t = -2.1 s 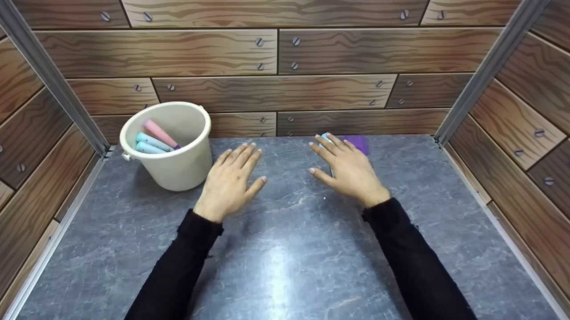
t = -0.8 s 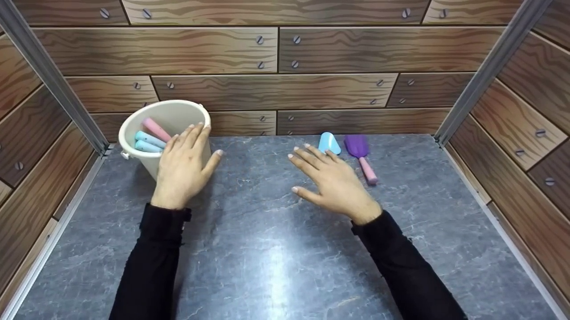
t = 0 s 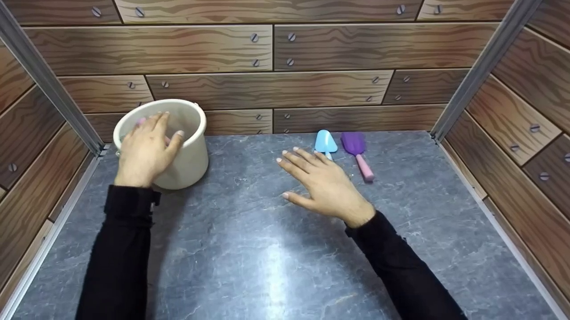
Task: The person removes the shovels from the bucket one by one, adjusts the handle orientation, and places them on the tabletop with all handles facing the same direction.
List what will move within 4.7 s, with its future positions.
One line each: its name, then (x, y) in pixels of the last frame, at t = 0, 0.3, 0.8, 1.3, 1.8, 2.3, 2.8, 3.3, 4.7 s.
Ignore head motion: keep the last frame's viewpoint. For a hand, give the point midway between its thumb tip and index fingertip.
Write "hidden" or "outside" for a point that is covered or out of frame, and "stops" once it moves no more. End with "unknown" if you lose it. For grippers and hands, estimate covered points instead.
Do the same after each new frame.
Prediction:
left hand: (187, 128) (181, 128) (174, 130) (167, 137) (165, 134) (165, 131) (171, 128) (179, 138) (178, 123)
right hand: (289, 181) (287, 183) (284, 187) (283, 189) (281, 191) unknown

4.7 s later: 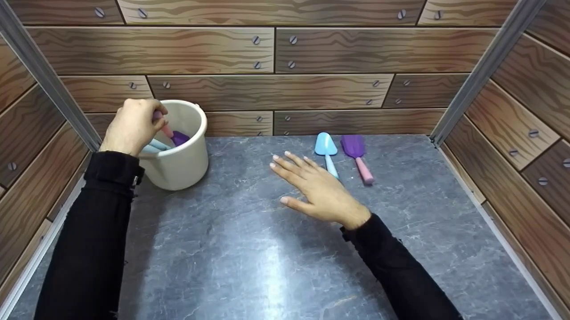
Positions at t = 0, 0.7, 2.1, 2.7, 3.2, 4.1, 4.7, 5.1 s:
purple toy shovel with pink handle: (172, 134) (172, 122) (169, 91) (188, 95) (207, 107) (232, 120) (248, 134) (256, 144)
left hand: (179, 124) (176, 111) (174, 89) (194, 96) (213, 109) (237, 125) (251, 138) (261, 149)

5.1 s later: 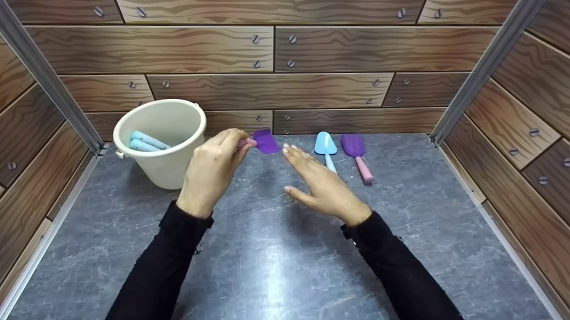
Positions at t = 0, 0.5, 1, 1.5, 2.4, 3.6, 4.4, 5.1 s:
purple toy shovel with pink handle: (256, 143) (266, 153) (275, 161) (284, 169) (288, 178) (297, 157) (300, 151) (303, 150)
left hand: (260, 148) (268, 158) (277, 167) (285, 174) (293, 181) (294, 181) (296, 188) (296, 192)
right hand: (293, 173) (294, 170) (295, 171) (294, 174) (293, 183) (306, 167) (309, 161) (314, 159)

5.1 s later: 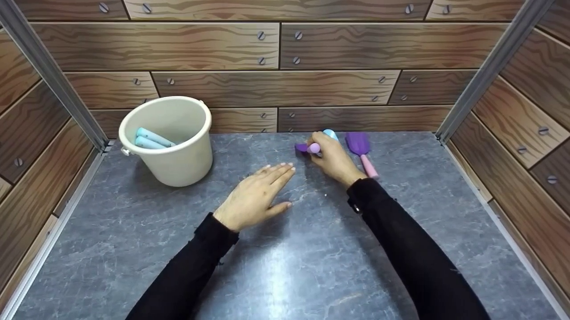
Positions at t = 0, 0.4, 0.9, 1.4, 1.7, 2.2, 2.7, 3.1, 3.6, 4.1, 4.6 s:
purple toy shovel with pink handle: (308, 148) (308, 147) (308, 150) (308, 157) (307, 160) (306, 159) (302, 153) (301, 151) stops
right hand: (319, 157) (318, 157) (315, 159) (312, 172) (312, 179) (312, 183) (309, 181) (309, 175) (308, 163) (306, 165) (304, 168)

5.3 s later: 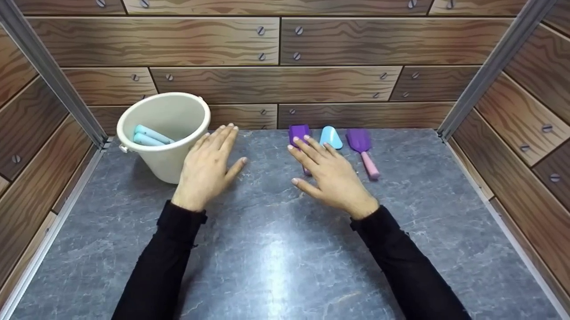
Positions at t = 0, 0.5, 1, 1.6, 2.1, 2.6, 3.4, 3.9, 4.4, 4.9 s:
light blue toy shovel: (159, 137) (159, 137) (159, 137) hidden hidden hidden (167, 140) (166, 140) (168, 136) (176, 130)
left hand: (251, 148) (231, 136) (215, 129) (201, 126) (190, 135) (179, 141) (160, 145) (166, 142) (169, 139) (180, 130)
right hand: (300, 168) (296, 172) (291, 175) (287, 181) (282, 186) unknown

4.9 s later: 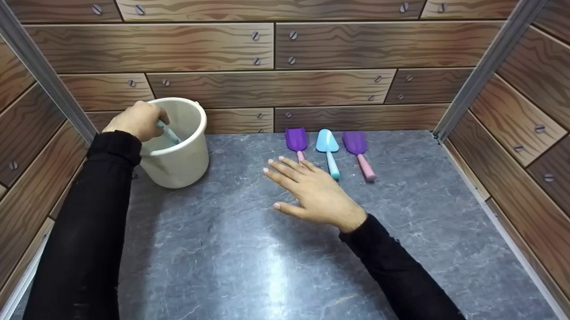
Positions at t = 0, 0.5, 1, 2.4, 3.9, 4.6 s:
light blue toy shovel: (171, 134) (173, 130) (170, 124) (168, 96) (205, 106) (221, 120)
left hand: (177, 135) (184, 126) (179, 117) (170, 88) (208, 109) (229, 126)

